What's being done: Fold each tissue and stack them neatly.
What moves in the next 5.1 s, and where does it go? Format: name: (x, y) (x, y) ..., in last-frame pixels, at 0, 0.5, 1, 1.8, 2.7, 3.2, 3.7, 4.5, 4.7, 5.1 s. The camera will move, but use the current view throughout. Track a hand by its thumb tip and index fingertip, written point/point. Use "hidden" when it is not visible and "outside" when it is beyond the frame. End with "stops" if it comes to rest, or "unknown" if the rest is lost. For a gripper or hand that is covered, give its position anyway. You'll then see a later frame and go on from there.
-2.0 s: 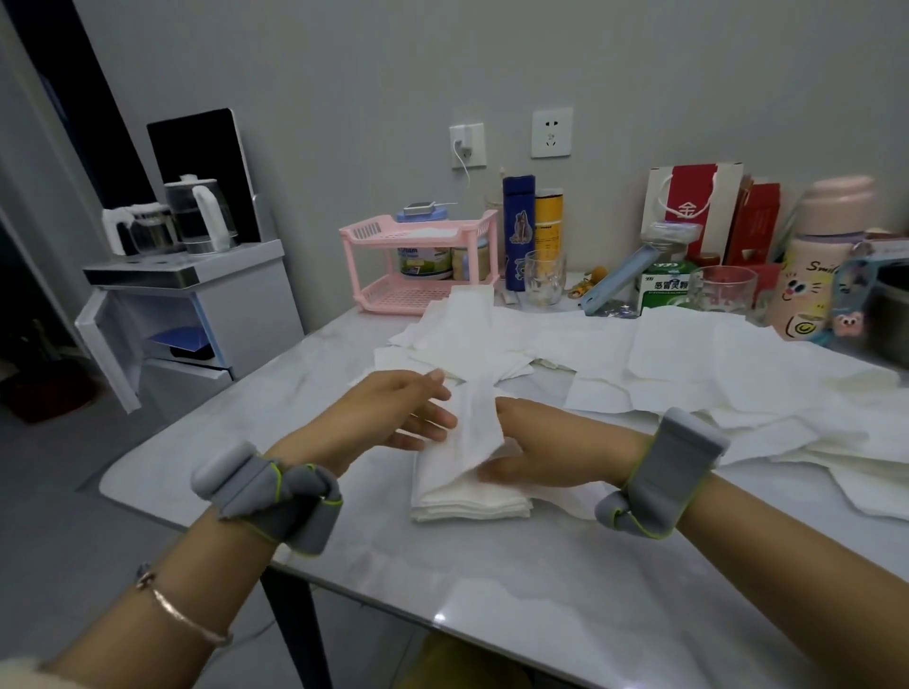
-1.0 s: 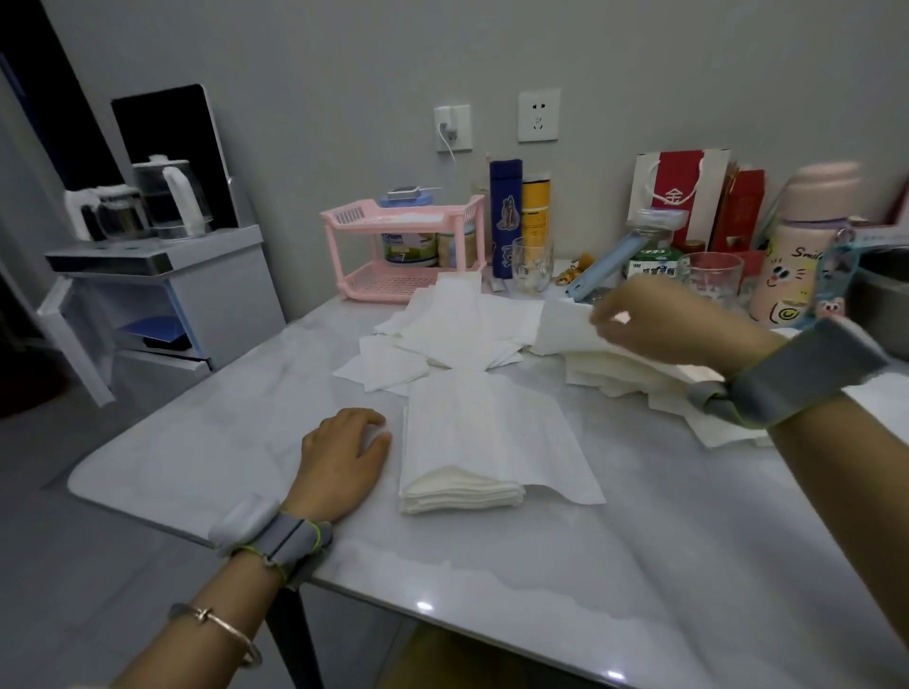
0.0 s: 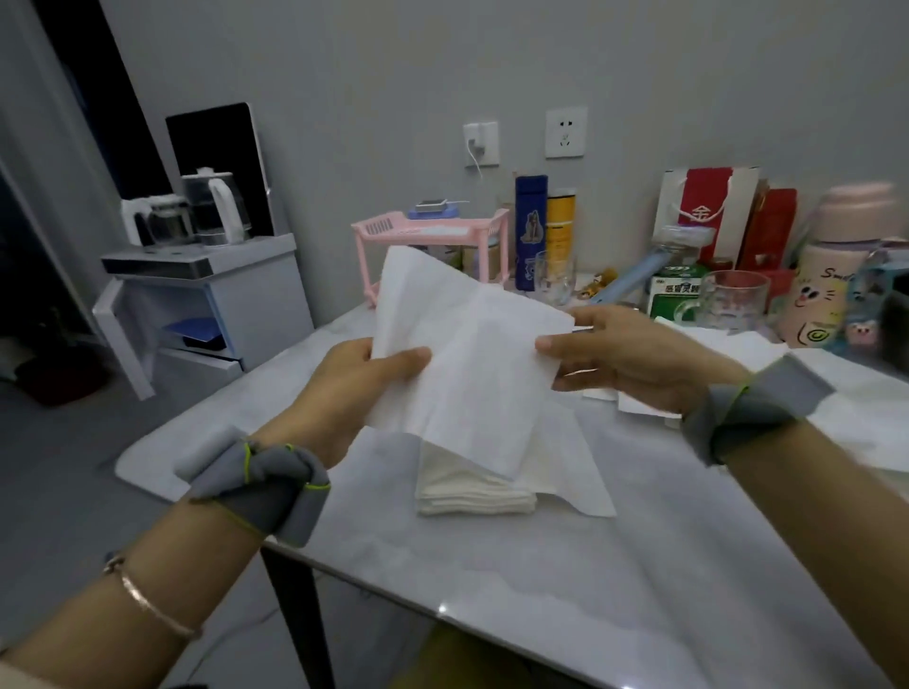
white tissue: (561, 457) (561, 457) (561, 457) (541, 418) (473, 435) (473, 435) (473, 435) (473, 435) hidden hidden
white tissue: (466, 362) (432, 418) (393, 466) stops
white tissue: hidden hidden hidden hidden (685, 357) (638, 381) (599, 333) (515, 412) (505, 421) (516, 424)
left hand: (428, 345)/(426, 350) (396, 421)/(385, 423) (393, 414)/(348, 358) (497, 491)/(488, 423) (382, 427)/(374, 409) (380, 427)/(375, 412) (342, 387)/(339, 376) (454, 408)/(453, 407) (448, 394)/(436, 387) (455, 401)/(428, 399)
right hand: (530, 344)/(524, 332) (481, 377)/(500, 346) (521, 369)/(522, 346) (546, 332)/(527, 357) (593, 390)/(588, 358) (633, 366)/(651, 367) (639, 238)/(615, 245) (555, 336)/(538, 349) (537, 388)/(547, 367) (546, 398)/(557, 370)

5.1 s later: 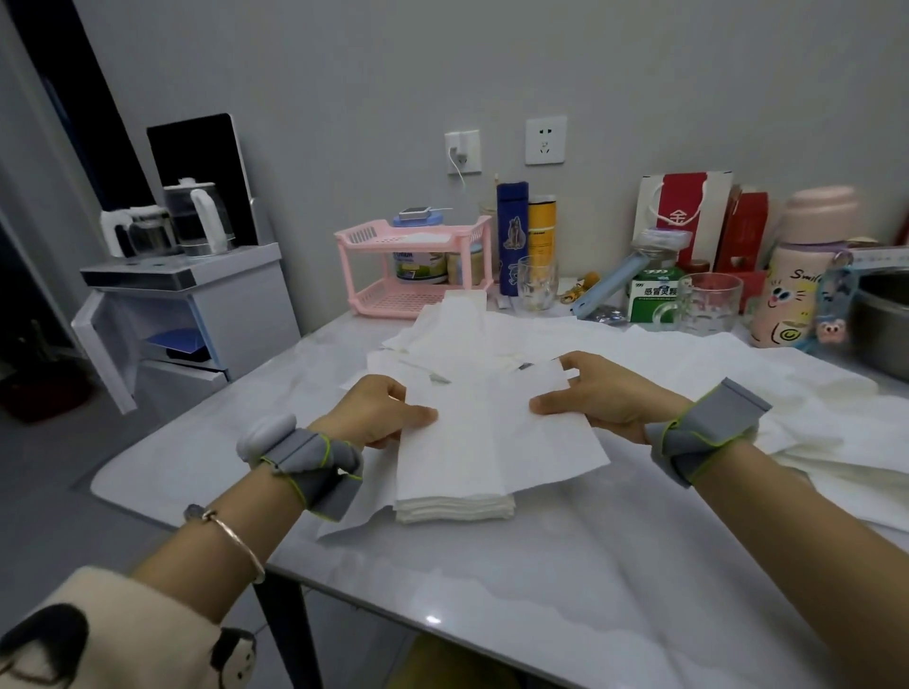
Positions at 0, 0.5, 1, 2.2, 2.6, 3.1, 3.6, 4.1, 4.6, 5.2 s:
white tissue: (374, 480) (374, 480) (368, 478) (454, 442) (454, 442) (454, 442) (454, 442) (454, 442) hidden hidden
white tissue: (494, 430) (528, 464) stops
white tissue: hidden hidden hidden (639, 357) (603, 386) (563, 351) (458, 393) (418, 406) (419, 448) (415, 447)
left hand: (437, 409)/(410, 408) (377, 451)/(331, 458) (375, 463)/(344, 491) (393, 435)/(398, 420) (393, 440)/(395, 422) (387, 431)/(387, 417) (494, 412)/(460, 328) (352, 393)/(357, 401) (353, 437)/(360, 459) (341, 443)/(338, 469)
right hand: (526, 403)/(537, 375) (509, 377)/(507, 349) (442, 479)/(428, 447) (600, 393)/(590, 380) (630, 374)/(614, 366) (599, 304)/(586, 300) (429, 306)/(422, 285) (451, 351)/(466, 330) (478, 375)/(479, 361) (520, 404)/(515, 393)

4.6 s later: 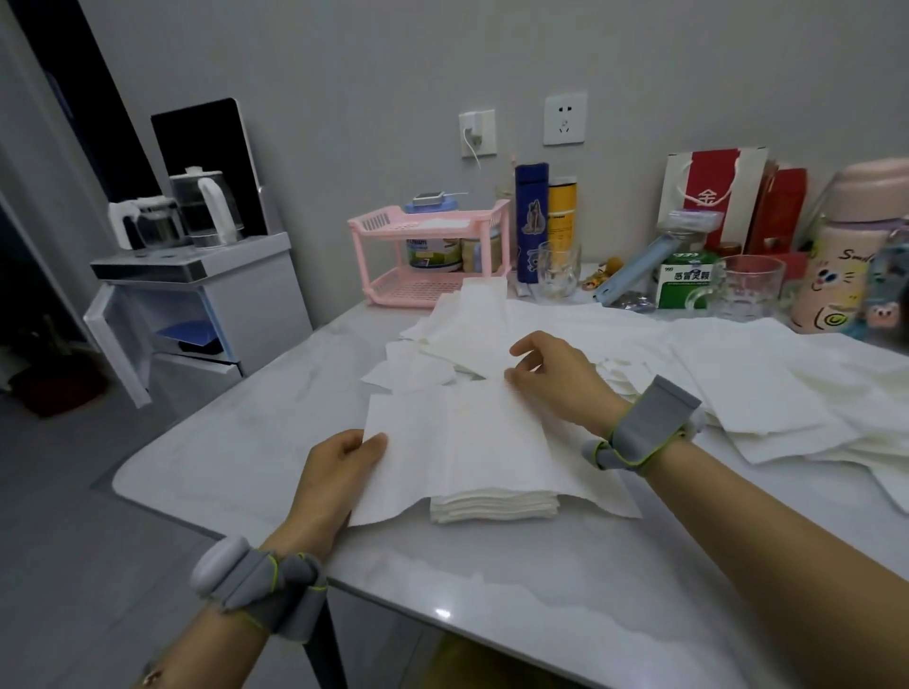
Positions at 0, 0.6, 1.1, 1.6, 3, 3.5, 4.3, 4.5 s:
white tissue: (585, 469) (585, 469) (575, 447) (523, 424) (485, 441) stops
white tissue: (450, 443) (446, 443) (445, 442) (431, 444) (417, 452) stops
white tissue: hidden hidden hidden hidden (720, 375) (725, 378) (582, 364) (531, 381)
left hand: (381, 433)/(388, 456) (368, 438)/(366, 466) stops
right hand: (509, 366)/(508, 351) (553, 396)/(547, 384) (573, 418)/(569, 403) (509, 337)/(510, 342) (728, 361)/(734, 369) (714, 382)/(764, 366) (578, 329)/(587, 336) (527, 321)/(533, 341)

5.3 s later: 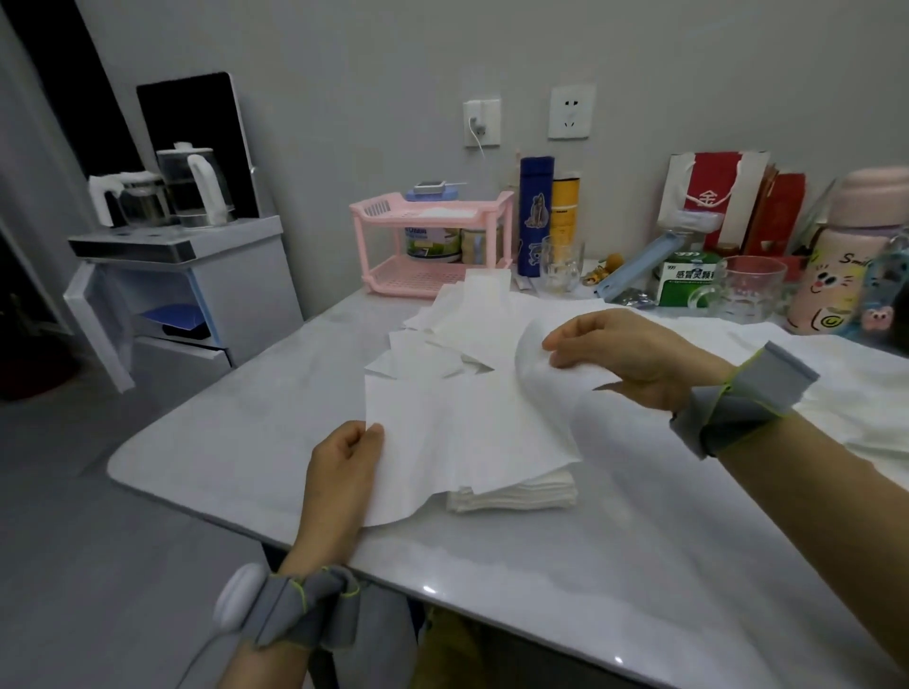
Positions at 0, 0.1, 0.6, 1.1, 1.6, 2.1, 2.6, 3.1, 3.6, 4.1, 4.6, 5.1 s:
white tissue: (419, 443) (418, 443) (424, 442) (417, 419) (498, 429) (505, 442) (505, 442) (505, 442) (505, 442) (505, 442) (505, 442) hidden
white tissue: (533, 412) (533, 412) (547, 421) (592, 450) stops
white tissue: (422, 357) (422, 357) (422, 357) (422, 357) (422, 357) (422, 357) (429, 355) (377, 312) (462, 325) (497, 307) (504, 325) (477, 391)
left hand: (374, 423)/(377, 459) (374, 425)/(375, 458) (375, 426)/(372, 459) (294, 393)/(376, 402) (427, 339)/(461, 376) (457, 368)/(437, 350) (419, 357)/(423, 352) (355, 335)/(359, 327) (420, 334)/(419, 331) (460, 319)/(456, 353) (528, 361)/(473, 389) (402, 330)/(379, 378)
right hand: (550, 361)/(541, 351) (554, 360)/(543, 353) (578, 375)/(578, 377) (611, 356)/(606, 357) (611, 380)/(603, 380) (601, 384)/(589, 390) (607, 385)/(594, 392) (589, 331)/(580, 324) (491, 329)/(468, 336) (505, 322)/(524, 305) (496, 331)/(475, 344) (529, 342)/(536, 347)

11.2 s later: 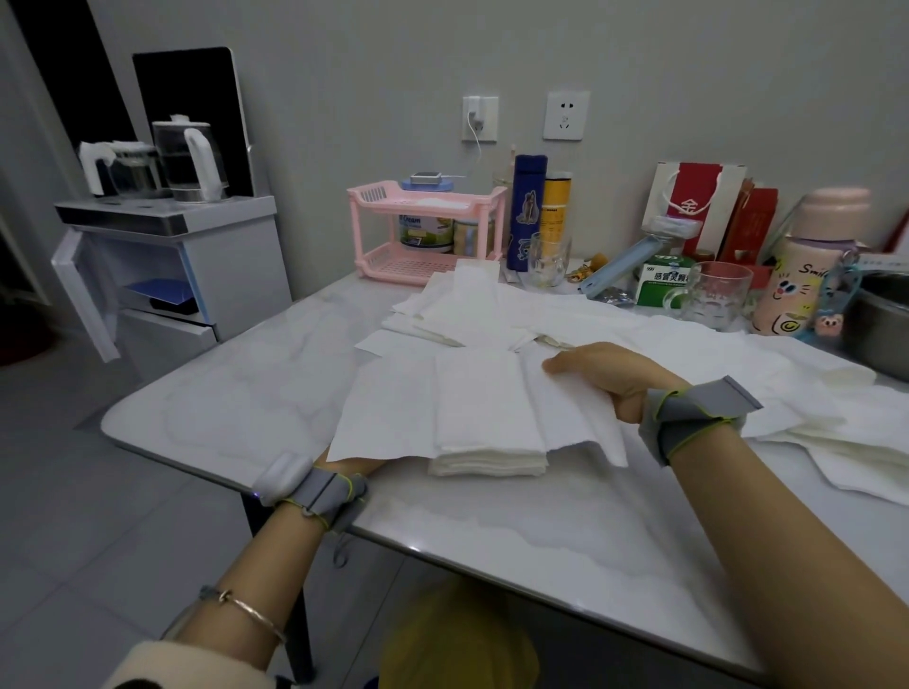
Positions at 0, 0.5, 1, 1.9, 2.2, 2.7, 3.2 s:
white tissue: hidden hidden (409, 376) (484, 414) stops
white tissue: (528, 401) (524, 397) (523, 393) (561, 428) stops
white tissue: (466, 313) (466, 313) (466, 313) (466, 313) (466, 313) (462, 298) (470, 222)
right hand: (542, 365)/(546, 370) (532, 366)/(539, 361) (524, 365)/(525, 360) (583, 353)/(571, 358) (568, 353)/(558, 364) (562, 358)/(554, 372) (517, 240)/(529, 232)

